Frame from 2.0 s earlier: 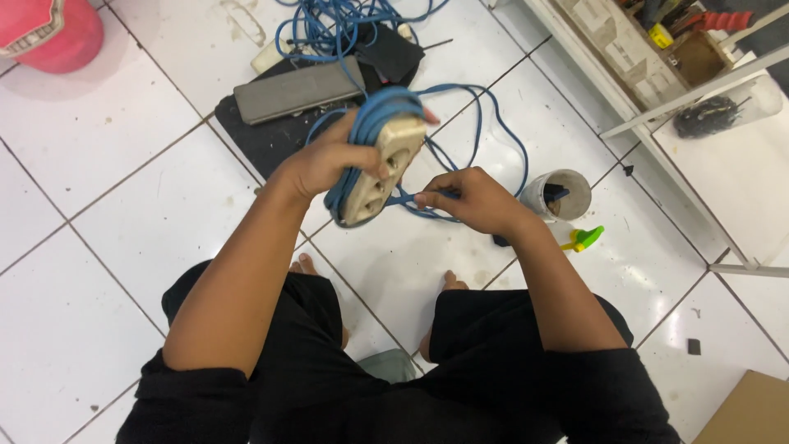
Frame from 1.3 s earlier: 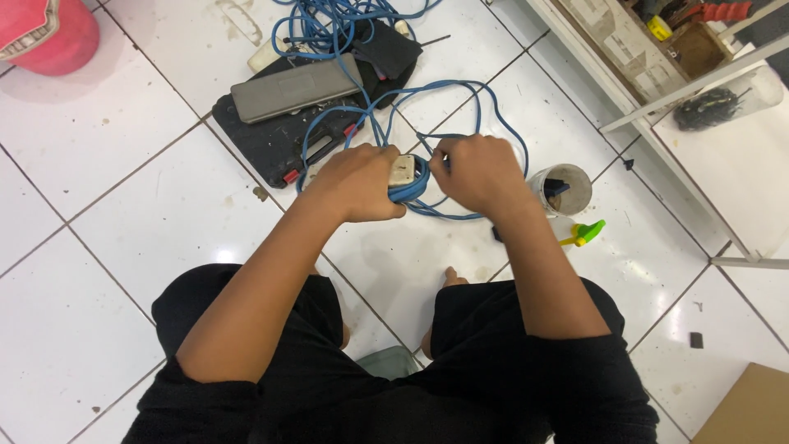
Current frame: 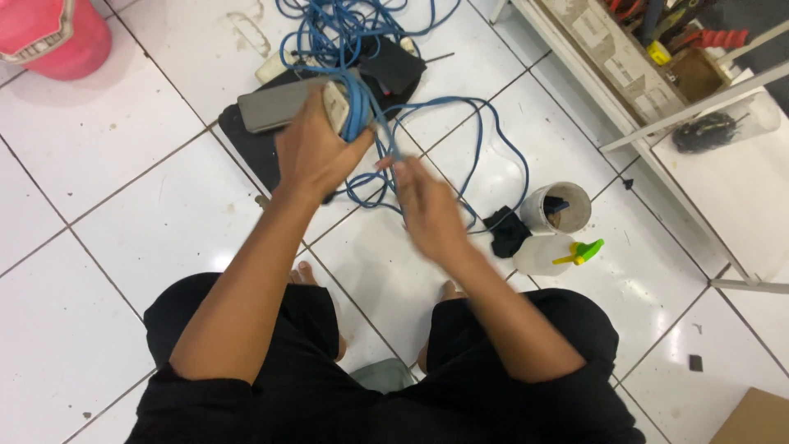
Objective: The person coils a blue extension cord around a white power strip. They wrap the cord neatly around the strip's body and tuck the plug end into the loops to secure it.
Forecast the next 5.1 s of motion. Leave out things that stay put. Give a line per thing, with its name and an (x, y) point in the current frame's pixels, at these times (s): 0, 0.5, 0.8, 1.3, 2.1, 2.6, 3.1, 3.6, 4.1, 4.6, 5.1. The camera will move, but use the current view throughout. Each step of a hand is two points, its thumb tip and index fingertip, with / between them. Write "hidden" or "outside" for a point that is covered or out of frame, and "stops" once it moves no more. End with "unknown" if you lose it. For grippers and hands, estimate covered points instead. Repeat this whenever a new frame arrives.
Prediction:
white power strip: (335, 111) (359, 159) (367, 169) (362, 148) (338, 239) (378, 203) (332, 168) (375, 216) (398, 198) (364, 166) (311, 147)
blue extension cord: (357, 109) (367, 150) (379, 151) (353, 134) (359, 180) (399, 200) (301, 181) (367, 178) (416, 203) (342, 138) (310, 161)
left hand: (380, 132)/(337, 100) (390, 125)/(361, 115) (381, 130)/(382, 118) (386, 121)/(366, 106) (368, 231)/(382, 183) (406, 240)/(398, 193) (307, 140)/(347, 118) (398, 206)/(404, 192) (417, 236)/(418, 162) (373, 141)/(373, 115) (271, 110)/(286, 104)
right hand: (400, 167)/(383, 180) (406, 180)/(380, 194) (385, 186)/(377, 213) (366, 205)/(368, 224) (394, 196)/(420, 215) (414, 172)/(421, 201) (432, 178)/(450, 196) (436, 140)/(442, 170) (430, 151)/(431, 173) (437, 150)/(447, 140) (335, 219)/(364, 176)

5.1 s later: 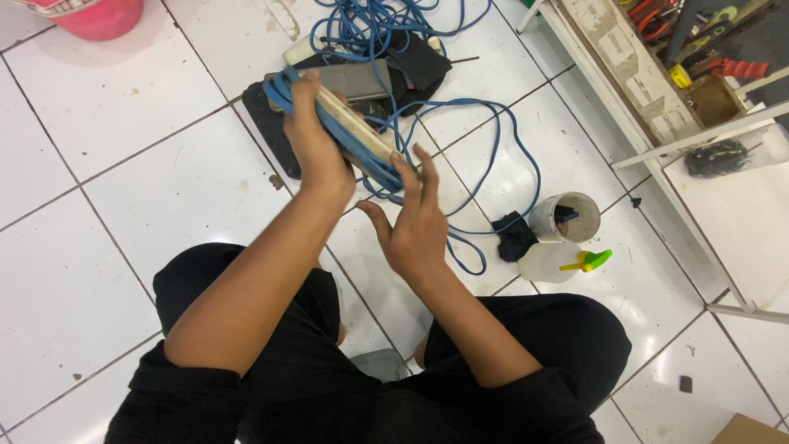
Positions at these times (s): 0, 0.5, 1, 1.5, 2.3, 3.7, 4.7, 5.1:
white power strip: (349, 126) (409, 156) (426, 181) (438, 214) (401, 126) (379, 175) (403, 166) (420, 173)
blue extension cord: (345, 139) (412, 133) (441, 138) (447, 181) (439, 122) (387, 141) (448, 145) (459, 150)
left hand: (317, 82)/(328, 80) (369, 84)/(283, 59) (411, 137)/(389, 156) (451, 229)/(431, 184) (389, 114)/(405, 142) (332, 83)/(330, 125) (357, 155)/(375, 163) (367, 178)/(385, 186)
right hand: (363, 200)/(398, 160) (427, 172)/(455, 132) (469, 169)/(479, 135) (465, 196)/(466, 166) (402, 173)/(432, 162) (393, 208)/(413, 157) (394, 173)/(473, 149) (398, 181)/(471, 150)

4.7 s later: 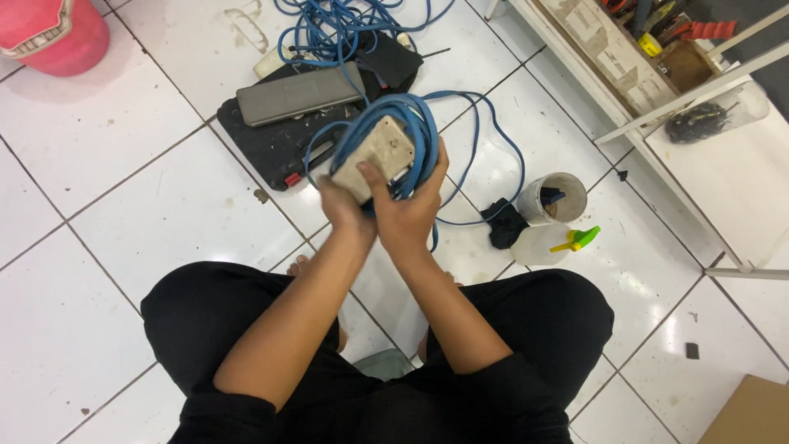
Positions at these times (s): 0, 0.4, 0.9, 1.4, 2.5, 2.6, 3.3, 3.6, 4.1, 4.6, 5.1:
white power strip: (375, 159) (394, 165) (374, 174) (394, 152) (402, 170) (394, 150) (304, 130) (344, 114) (425, 186) (429, 175) (402, 187)
blue extension cord: (417, 133) (430, 138) (393, 132) (424, 118) (394, 130) (389, 107) (338, 118) (385, 107) (426, 153) (388, 162) (432, 158)
left hand: (328, 153)/(350, 160) (343, 175)/(364, 182) (347, 131)/(365, 159) (359, 141)/(380, 165) (394, 155)/(357, 156) (378, 140)/(346, 151) (276, 121)/(310, 129) (352, 118)/(339, 127) (414, 177)/(397, 186) (349, 135)/(355, 156) (405, 161)/(382, 142)
right hand: (364, 167)/(440, 134) (370, 175)/(440, 136) (366, 196)/(398, 133) (377, 172)/(432, 117) (478, 106)/(474, 135) (459, 123)/(452, 153) (384, 185)/(370, 194) (390, 176)/(423, 151) (437, 160)/(455, 167) (435, 183)/(427, 165) (435, 175)/(419, 165)

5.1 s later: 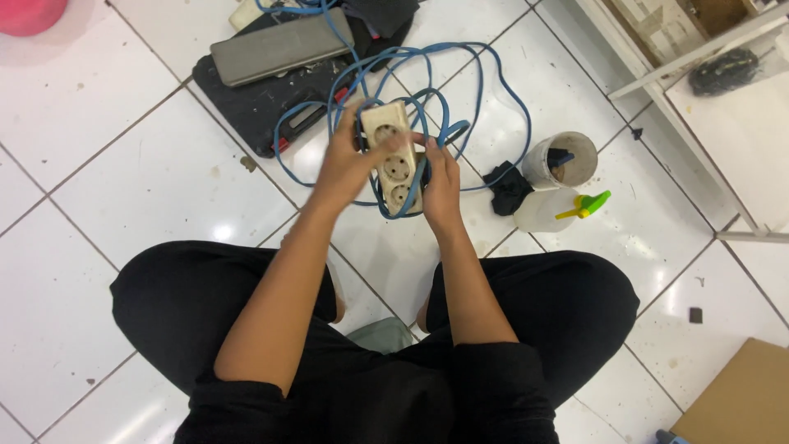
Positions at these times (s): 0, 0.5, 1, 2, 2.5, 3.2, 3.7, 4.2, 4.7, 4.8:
white power strip: (393, 158) (278, 72) (410, 124) (356, 114) (238, 94) (342, 181) (313, 123) (264, 111) (361, 153) (370, 157)
blue extension cord: (425, 123) (379, 154) (373, 191) (404, 117) (355, 158) (389, 142) (375, 160) (364, 161) (394, 140) (401, 134)
left hand: (395, 129)/(369, 106) (244, 68)/(214, 84) (387, 135)/(369, 69) (414, 142)/(332, 62) (177, 54)/(254, 39) (389, 153)/(380, 137) (310, 104)/(321, 78) (243, 74)/(295, 65) (391, 149)/(385, 137) (398, 158)/(382, 148)
right hand: (429, 143)/(411, 131) (413, 171)/(431, 191) (382, 146)/(384, 182) (402, 138)/(371, 175) (347, 206)/(356, 211) (388, 174)/(411, 153) (382, 173)/(381, 171) (395, 144)/(394, 142) (405, 138)/(412, 132) (409, 137)/(416, 129)

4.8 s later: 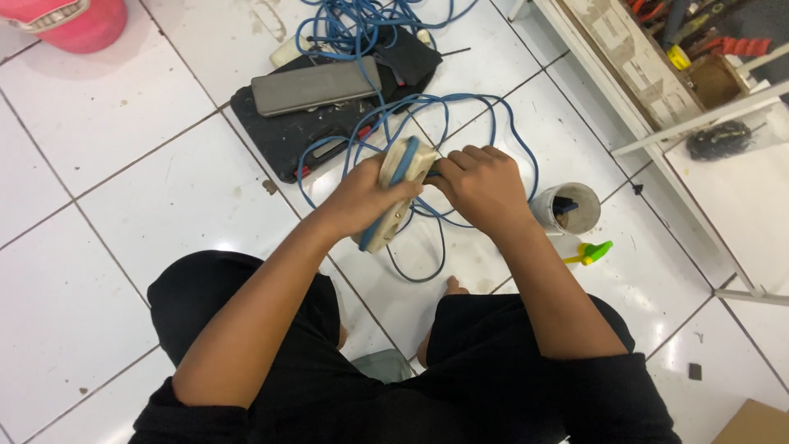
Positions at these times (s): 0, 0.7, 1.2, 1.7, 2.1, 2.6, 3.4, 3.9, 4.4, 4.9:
white power strip: (397, 194) (361, 213) (349, 134) (366, 135) (349, 128) (371, 138) (356, 136) (330, 133) (344, 144) (372, 159)
blue extension cord: (425, 175) (420, 178) (400, 161) (405, 165) (404, 155) (404, 172) (395, 161) (364, 201) (355, 204) (378, 206)
left hand: (424, 196)/(407, 186) (371, 244)/(348, 209) (388, 156)/(329, 113) (406, 155)/(352, 109) (390, 139)/(337, 109) (402, 157)/(359, 113) (391, 154)/(349, 116) (322, 116)/(321, 97) (343, 126)/(346, 98) (391, 150)/(378, 118)
right hand: (432, 178)/(438, 172) (452, 189)/(483, 191) (413, 199)/(404, 192) (393, 201)/(401, 193) (439, 164)/(429, 160) (427, 179)/(406, 224) (403, 220)/(401, 184) (356, 249)/(374, 212) (378, 230)/(392, 239) (386, 223)/(377, 233)

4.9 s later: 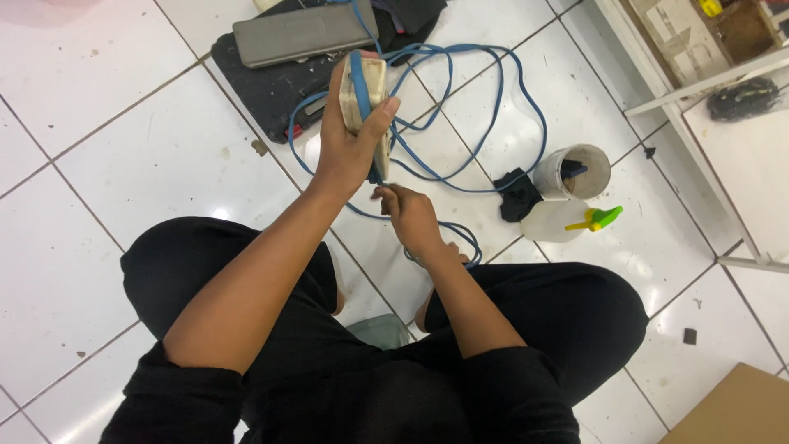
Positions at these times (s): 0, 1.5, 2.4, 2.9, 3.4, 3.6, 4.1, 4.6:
white power strip: (367, 111) (389, 152) (365, 115) (345, 92) (363, 102) (342, 95) (355, 98) (360, 102)
blue extension cord: (375, 166) (447, 132) (394, 95) (362, 127) (407, 69) (388, 73) (390, 81) (377, 86)
left hand: (390, 100)/(374, 62) (443, 192)/(425, 131) (399, 102)/(371, 96) (377, 69)/(360, 70) (402, 148)/(389, 94) (371, 154)/(362, 83) (389, 143)/(355, 71) (390, 95)/(365, 66)
right hand: (384, 186)/(374, 197) (452, 130)/(466, 132) (410, 151)/(403, 137) (379, 191)/(375, 142) (445, 120)/(447, 147) (451, 106)/(450, 151) (454, 81)/(469, 76) (401, 190)/(392, 132)

